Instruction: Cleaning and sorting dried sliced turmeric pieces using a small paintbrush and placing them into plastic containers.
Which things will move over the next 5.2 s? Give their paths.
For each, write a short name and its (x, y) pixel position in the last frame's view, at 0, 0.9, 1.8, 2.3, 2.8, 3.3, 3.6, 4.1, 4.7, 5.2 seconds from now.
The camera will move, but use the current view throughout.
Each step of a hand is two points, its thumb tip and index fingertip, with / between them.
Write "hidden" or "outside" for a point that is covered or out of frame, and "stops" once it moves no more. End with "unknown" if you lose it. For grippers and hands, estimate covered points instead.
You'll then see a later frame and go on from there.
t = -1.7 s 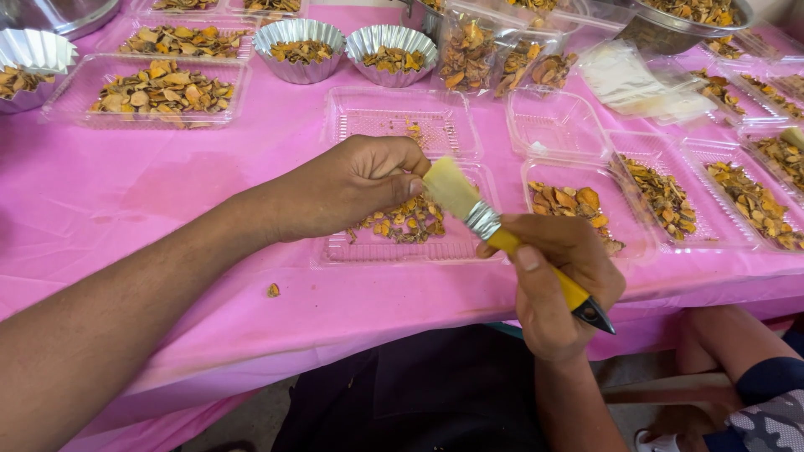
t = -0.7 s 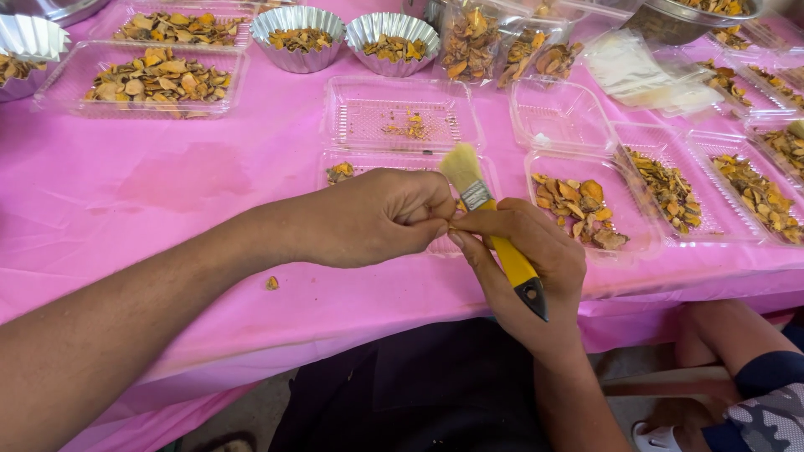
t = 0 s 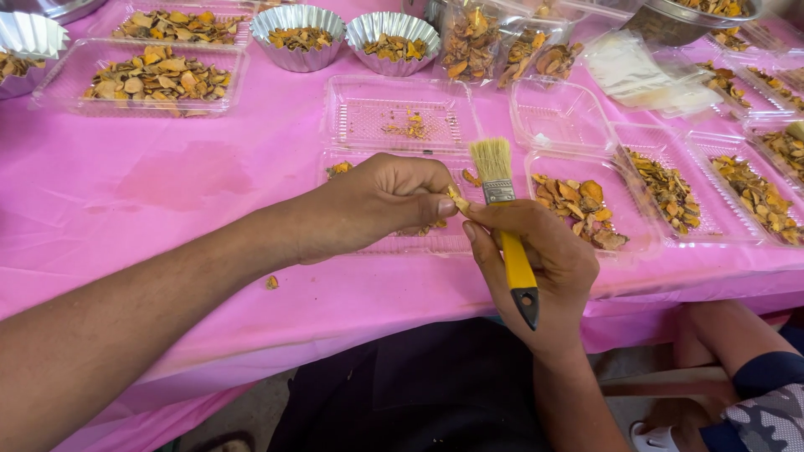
yellow-handled paintbrush: (507, 234) (502, 241) (500, 243) (496, 244) (497, 247) (490, 239) (487, 249) (505, 241) (518, 228) (515, 232)
pale elongated turmeric slice: (459, 200) (422, 157) (423, 158) (416, 148) (414, 150) (419, 149) (475, 147) hidden hidden hidden
left hand: (458, 202)/(442, 224) (416, 167)/(396, 186) (414, 168)/(396, 188) (412, 162)/(387, 176) (411, 159)/(385, 172) (419, 158)/(417, 174) (476, 153)/(461, 175) (503, 134)/(501, 133) (401, 188)/(405, 181) (414, 192)/(414, 189)
right hand: (472, 226)/(476, 219) (499, 244)/(496, 214) (501, 242)/(494, 217) (495, 249)/(496, 221) (498, 254)/(497, 224) (490, 246)/(480, 215) (476, 255)/(469, 220) (493, 245)/(482, 219) (509, 223)/(501, 196) (505, 229)/(495, 205)

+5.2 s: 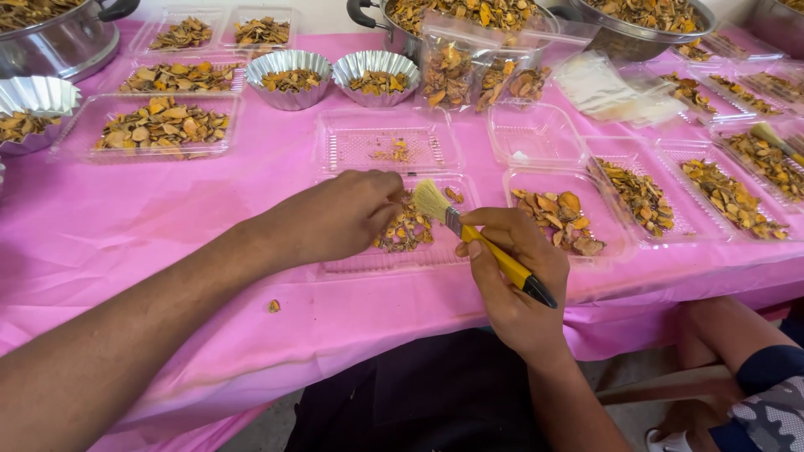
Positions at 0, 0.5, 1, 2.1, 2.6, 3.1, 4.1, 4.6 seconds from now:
yellow-handled paintbrush: (481, 242) (484, 242) (482, 241) (477, 249) (470, 251) (474, 220) (493, 242) (472, 253)
small orange turmeric slice: hidden hidden hidden (404, 185) (398, 182) (430, 235) (406, 185) (414, 179)
left hand: (393, 212)/(394, 209) (396, 204)/(391, 216) (403, 194)/(395, 207) (407, 190)/(398, 205) (401, 191)/(389, 201) (428, 228)/(421, 246) (405, 199)/(401, 202) (406, 202)/(394, 207)
right hand: (472, 240)/(461, 219) (479, 242)/(471, 216) (479, 243)/(470, 216) (478, 249)/(469, 223) (465, 250)/(453, 228) (444, 237)/(438, 216) (496, 249)/(488, 214) (475, 256)/(461, 226)

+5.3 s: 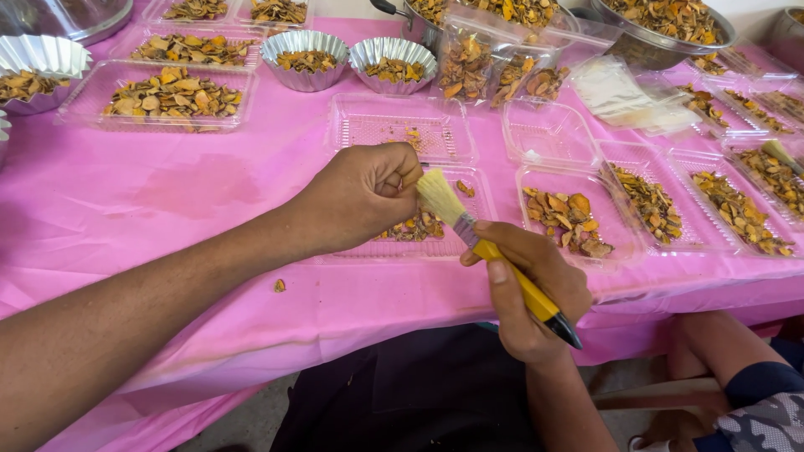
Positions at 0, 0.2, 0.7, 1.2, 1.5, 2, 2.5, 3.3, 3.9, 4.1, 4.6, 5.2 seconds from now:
yellow-handled paintbrush: (495, 257) (486, 256) (507, 244) (544, 220) (534, 225) (513, 232) (508, 238) (506, 222) (494, 224) (493, 225) (525, 238) (496, 252)
small brownish turmeric slice: hidden hidden hidden hidden hidden hidden (425, 194) (452, 208) (460, 219) (459, 219) (445, 189) (431, 177)
left hand: (418, 197)/(410, 200) (444, 177)/(450, 177) (527, 152)/(540, 151) (405, 198)/(423, 192) (376, 204)/(382, 200) (391, 198)/(378, 209) (407, 205)/(409, 205) (446, 210)/(431, 223) (458, 217)/(454, 237) (458, 216)/(451, 235) (443, 186)/(439, 202) (429, 178)/(424, 193)
right hand: (499, 258)/(482, 228) (479, 248)/(462, 227) (503, 235)/(488, 213) (542, 213)/(543, 189) (531, 219)/(528, 193) (510, 229)/(506, 204) (507, 237)/(501, 211) (478, 227)/(472, 208) (454, 231)/(458, 202) (454, 231)/(457, 201) (541, 257)/(538, 217) (505, 258)/(484, 226)

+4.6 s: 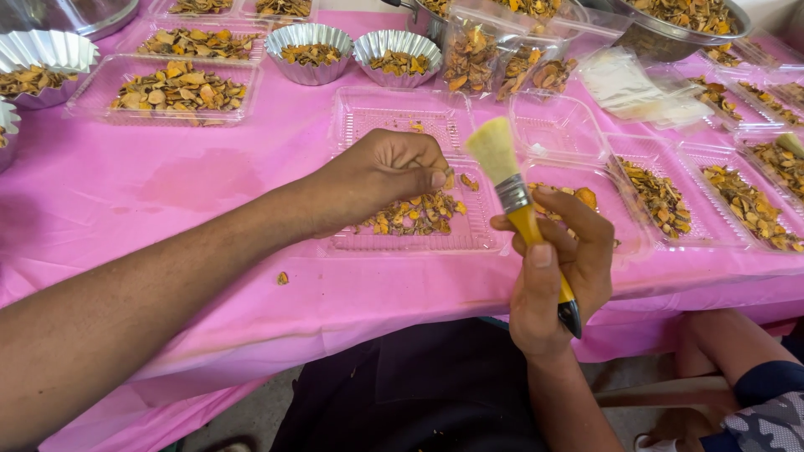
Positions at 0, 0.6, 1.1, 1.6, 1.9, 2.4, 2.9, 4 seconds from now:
yellow-handled paintbrush: (528, 229) (498, 242) (498, 242) (498, 238) (489, 243) (504, 215) (487, 226) (495, 234)
small brownish turmeric slice: (447, 180) (434, 167) (432, 164) (432, 157) (432, 158) (441, 170) (459, 219) (430, 164)
left hand: (445, 176)/(442, 193) (431, 169)/(426, 184) (430, 166)/(426, 181) (432, 162)/(428, 177) (433, 163)/(427, 178) (435, 165)/(434, 182) (463, 217)/(458, 219) (427, 179)/(423, 177)
right hand: (543, 247)/(541, 208) (507, 248)/(486, 217) (509, 246)/(487, 215) (510, 245)/(490, 211) (494, 245)/(472, 220) (498, 216)/(473, 197) (459, 226)/(456, 214) (493, 239)/(494, 208)

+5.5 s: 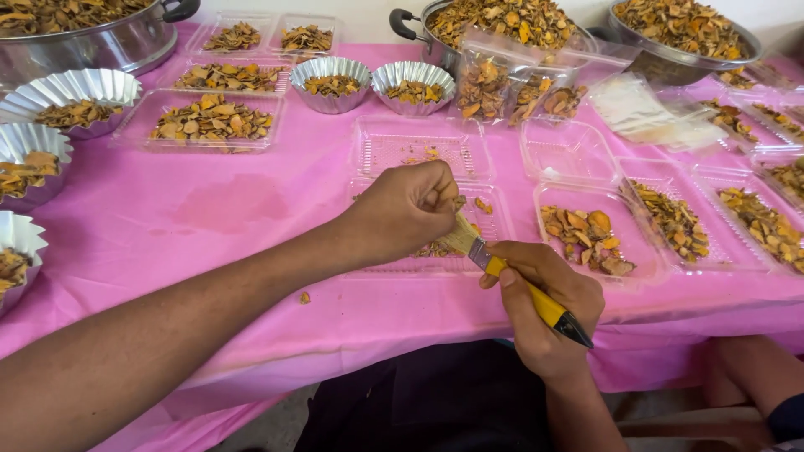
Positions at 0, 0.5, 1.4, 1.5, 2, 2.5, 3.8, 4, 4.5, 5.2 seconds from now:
left hand: (446, 217)/(441, 215) (547, 193)/(542, 194) (376, 188)/(338, 194) (416, 229)/(379, 233) (419, 227)/(392, 226) (419, 229)/(394, 230) (420, 226)/(402, 230) (422, 231)/(400, 233) (470, 272)/(446, 267) (431, 212)/(409, 214)
right hand: (507, 268)/(494, 250) (496, 276)/(479, 259) (497, 277)/(481, 262) (498, 277)/(480, 262) (498, 278)/(481, 263) (498, 278)/(482, 264) (497, 277)/(480, 264) (497, 278)/(480, 266) (498, 277)/(479, 271) (501, 273)/(481, 262)

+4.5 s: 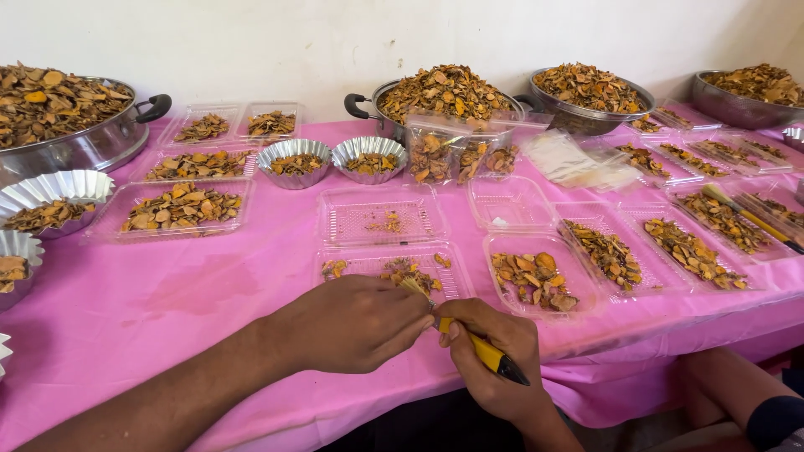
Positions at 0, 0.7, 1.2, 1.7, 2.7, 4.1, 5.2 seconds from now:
yellow-handled paintbrush: (460, 330) (462, 327) (473, 316) (479, 298) (472, 311) (466, 303) (474, 313)
small yellow turmeric slice: hidden hidden hidden hidden (397, 260) (433, 310) (440, 223)
left hand: (426, 323)/(406, 320) (390, 270)/(371, 274) (354, 264)/(349, 274) (386, 283)/(384, 289) (386, 273)/(376, 279) (428, 309)/(428, 322) (432, 233)/(424, 247)
right hand: (453, 324)/(435, 320) (455, 320)/(436, 312) (469, 307)/(453, 296) (477, 289)/(466, 274) (467, 309)/(459, 289) (440, 316)/(437, 309) (468, 310)/(457, 287)

